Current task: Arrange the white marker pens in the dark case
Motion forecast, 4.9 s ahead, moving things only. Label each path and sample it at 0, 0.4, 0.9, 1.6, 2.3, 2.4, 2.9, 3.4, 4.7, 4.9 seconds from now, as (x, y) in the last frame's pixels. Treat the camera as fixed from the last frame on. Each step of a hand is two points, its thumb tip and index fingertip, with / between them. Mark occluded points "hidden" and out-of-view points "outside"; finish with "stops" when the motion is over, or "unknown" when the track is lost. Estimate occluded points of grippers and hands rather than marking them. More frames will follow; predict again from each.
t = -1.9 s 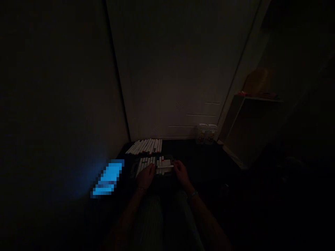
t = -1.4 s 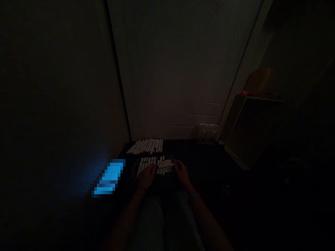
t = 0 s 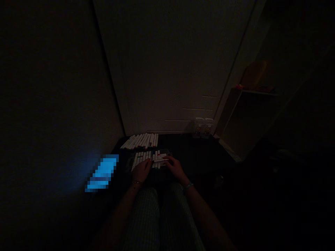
right hand: (167, 162)/(164, 158) (169, 159)/(165, 158) (171, 158)/(168, 157) (172, 158)/(169, 156) (172, 156)/(169, 155) stops

